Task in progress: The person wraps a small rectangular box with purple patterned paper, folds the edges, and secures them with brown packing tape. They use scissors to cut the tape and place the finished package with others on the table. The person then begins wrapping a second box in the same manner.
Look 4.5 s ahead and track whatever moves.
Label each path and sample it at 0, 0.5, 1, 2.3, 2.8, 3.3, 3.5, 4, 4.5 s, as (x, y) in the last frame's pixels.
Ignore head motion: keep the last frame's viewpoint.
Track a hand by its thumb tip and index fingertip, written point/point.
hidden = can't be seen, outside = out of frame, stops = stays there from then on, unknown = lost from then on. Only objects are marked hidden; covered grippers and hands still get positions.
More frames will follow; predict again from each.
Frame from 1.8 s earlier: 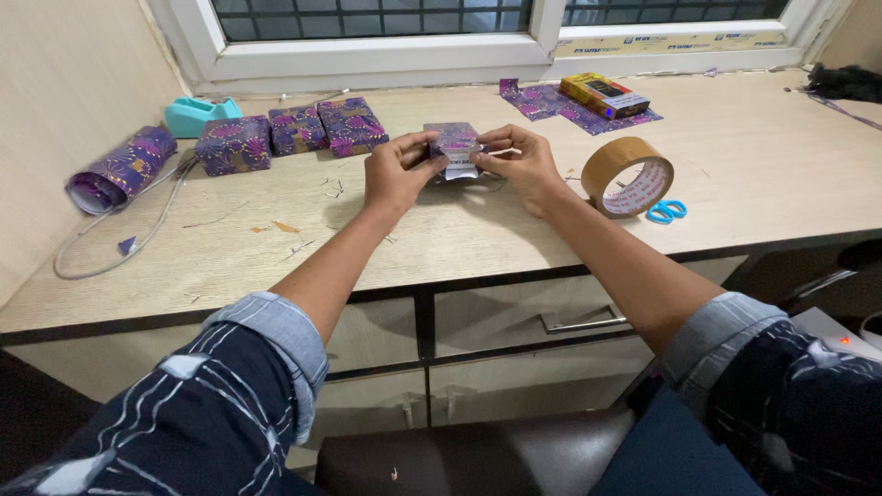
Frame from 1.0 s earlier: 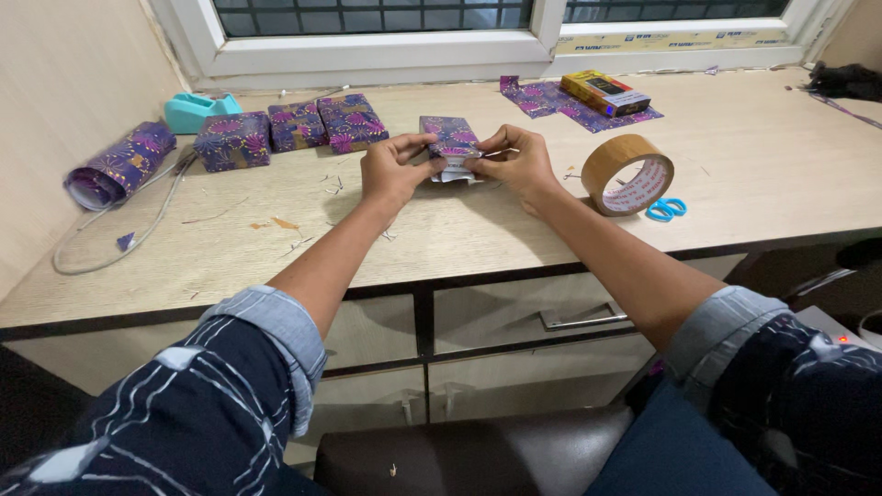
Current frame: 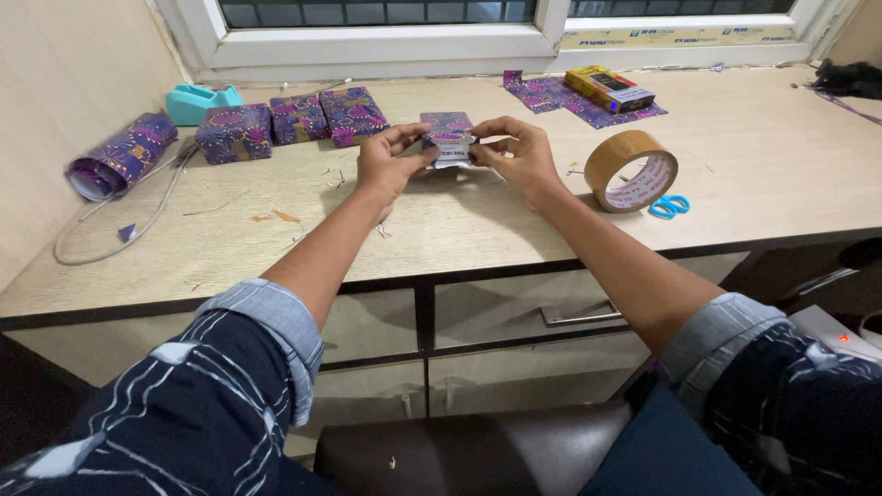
left hand: (436, 153)/(429, 129) (438, 153)/(435, 134) (440, 154)/(444, 138) (427, 144)/(438, 132) (434, 159)/(446, 132) (448, 146)/(447, 136) (449, 145)/(448, 134) (449, 165)/(445, 153) (451, 181)/(444, 167)
right hand: (474, 152)/(474, 133) (476, 153)/(475, 150) (478, 151)/(477, 142) (482, 150)/(470, 138) (474, 159)/(479, 139) (478, 149)/(480, 141) (478, 148)/(482, 143) (475, 165)/(477, 151) (482, 173)/(480, 156)

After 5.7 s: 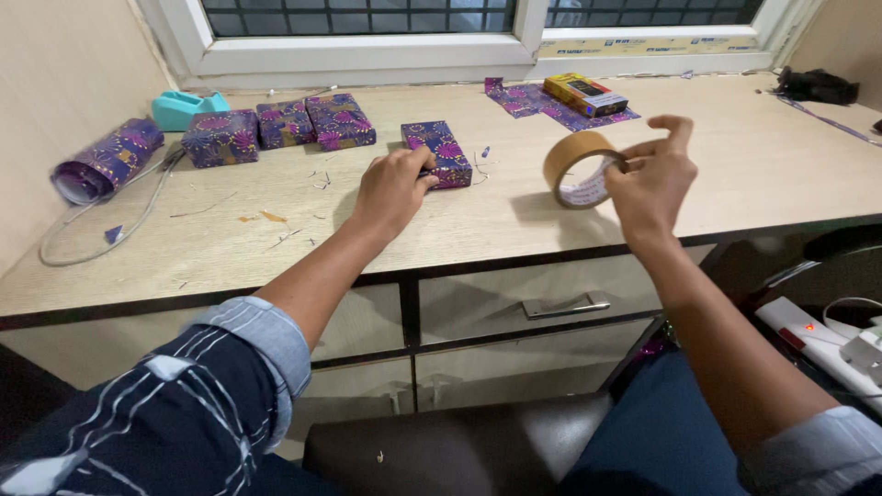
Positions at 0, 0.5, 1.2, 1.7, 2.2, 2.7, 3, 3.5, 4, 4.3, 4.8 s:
brown packing tape roll: (583, 169) (521, 182) (492, 195) stops
left hand: (438, 180)/(429, 170) (506, 154)/(495, 147) (500, 150)/(514, 168) (499, 161)/(504, 141) stops
right hand: (615, 169)/(651, 122) (547, 169)/(566, 129) (524, 172)/(532, 135) (511, 167)/(511, 152) (513, 167)/(512, 153) (518, 158)/(521, 153) (518, 164)/(515, 155) (522, 151)/(519, 146) (519, 159)/(521, 151) stops

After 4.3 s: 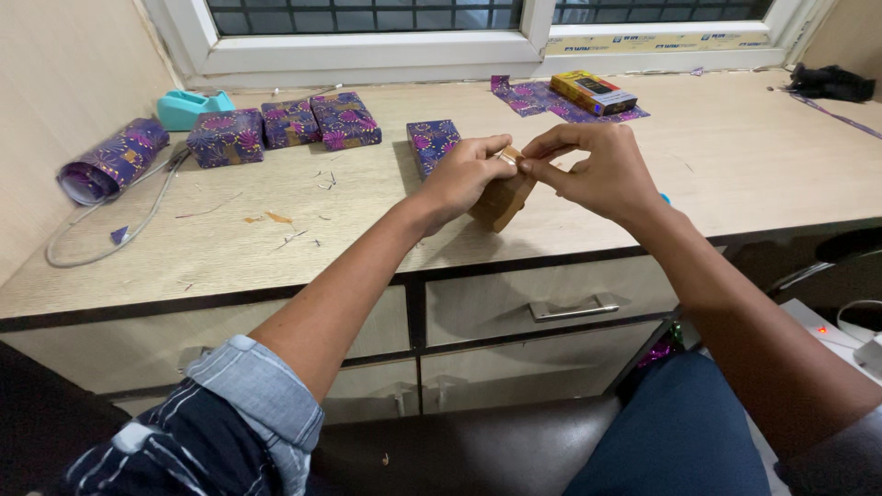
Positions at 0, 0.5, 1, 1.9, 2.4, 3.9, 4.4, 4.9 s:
brown packing tape roll: (503, 192) (503, 190) (505, 189) (505, 195) (506, 173) (495, 166) stops
thin scrap of brown tape: hidden hidden hidden (531, 165) (563, 118) (608, 118) (564, 193) (560, 198)
left hand: (513, 167)/(505, 137) (509, 162)/(510, 137) (516, 166)/(518, 138) (520, 165)/(526, 151) (499, 178)/(506, 139) (491, 199)/(486, 165) stops
right hand: (527, 165)/(527, 152) (526, 157)/(531, 150) (533, 166)/(531, 157) (535, 151)/(533, 156) (595, 94)/(588, 114) (627, 107)/(612, 113) (577, 197)/(573, 188) (568, 214)/(585, 208)

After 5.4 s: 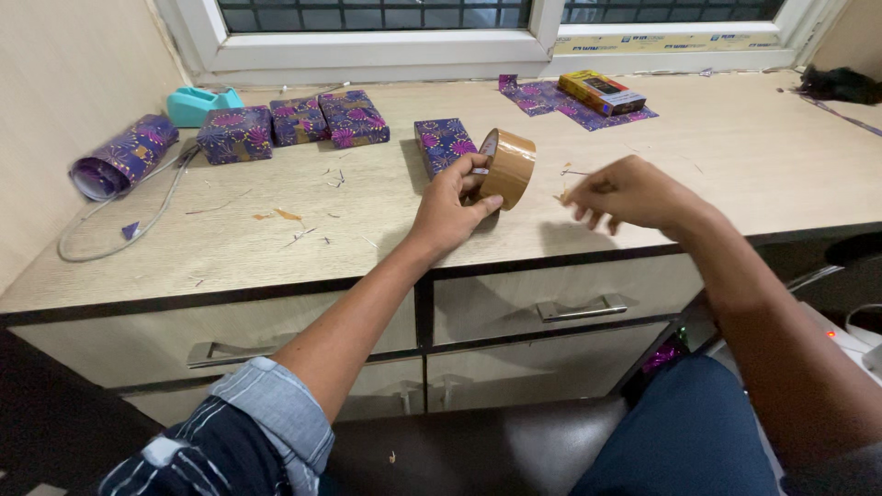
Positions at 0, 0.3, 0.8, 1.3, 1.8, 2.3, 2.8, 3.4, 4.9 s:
left hand: (501, 200)/(495, 166) (501, 197)/(496, 163) (498, 174)/(501, 174) (502, 181)/(508, 153) (490, 159)/(497, 174) (499, 153)/(495, 186) (517, 168)/(496, 181) (501, 172)/(484, 194) (486, 128)/(472, 110)
right hand: (579, 202)/(570, 200) (513, 194)/(516, 191) (510, 192)/(513, 191) (522, 163)/(515, 168) (515, 171)/(513, 170) (512, 186)/(515, 180) (515, 210)/(519, 201) (522, 208)/(524, 199) (543, 167)/(539, 176)

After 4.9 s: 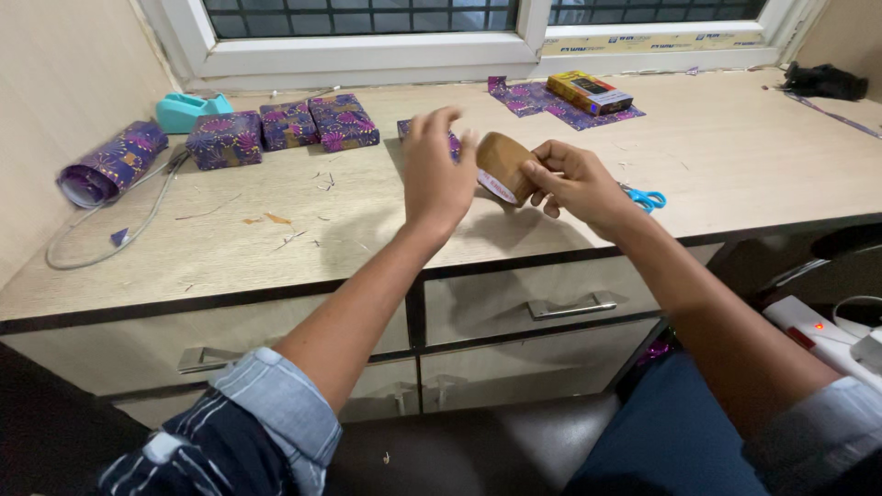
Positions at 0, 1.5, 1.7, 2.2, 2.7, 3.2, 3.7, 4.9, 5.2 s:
brown packing tape roll: (506, 169) (492, 172) (495, 172) (497, 172) (505, 169) (513, 165) (513, 170) (489, 167) (487, 168)
left hand: (472, 128)/(459, 110) (467, 169)/(478, 180) (466, 157)/(476, 174) (484, 165)/(482, 182) (477, 169)/(466, 166) (481, 166)/(476, 171) (483, 176)/(470, 181) (487, 160)/(484, 164) (485, 161)/(482, 169)
right hand: (530, 166)/(527, 174) (508, 193)/(512, 192) (511, 191)/(513, 188) (511, 194)/(515, 193) (517, 193)/(519, 179) (517, 201)/(515, 185) (512, 202)/(518, 183) (638, 197)/(645, 182) (650, 208)/(652, 189)

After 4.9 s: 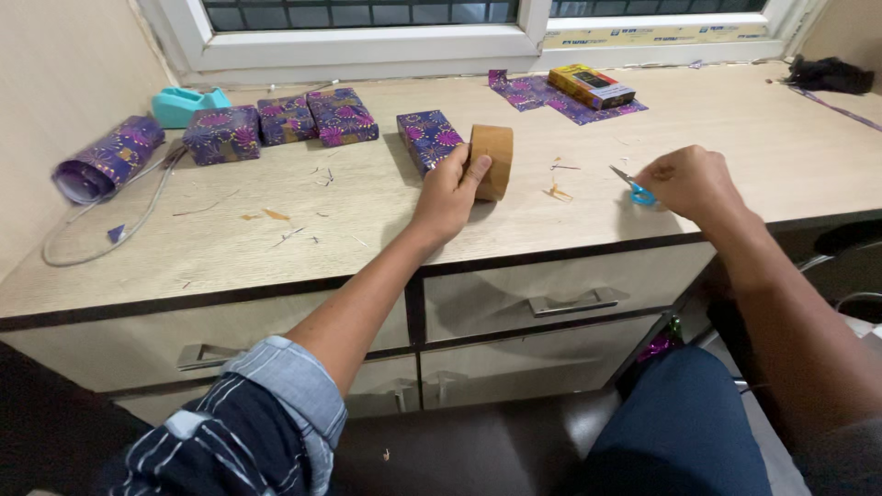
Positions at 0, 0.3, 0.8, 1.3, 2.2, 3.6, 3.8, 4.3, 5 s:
blue-handled scissors: (637, 189) (648, 190) (583, 154) (533, 165) (534, 157) (526, 158) (525, 159) (520, 161) (521, 147)
left hand: (488, 156)/(484, 160) (486, 157)/(482, 165) (488, 157)/(486, 164) (491, 157)/(492, 161) (490, 157)/(489, 171) (470, 148)/(491, 157) stops
right hand: (640, 193)/(648, 177) (653, 204)/(654, 184) (586, 166)/(571, 154) (564, 151)/(531, 190) (565, 135)/(540, 173) (550, 152)/(524, 174) (548, 155)/(526, 177) (542, 163)/(517, 176) (545, 138)/(525, 167)

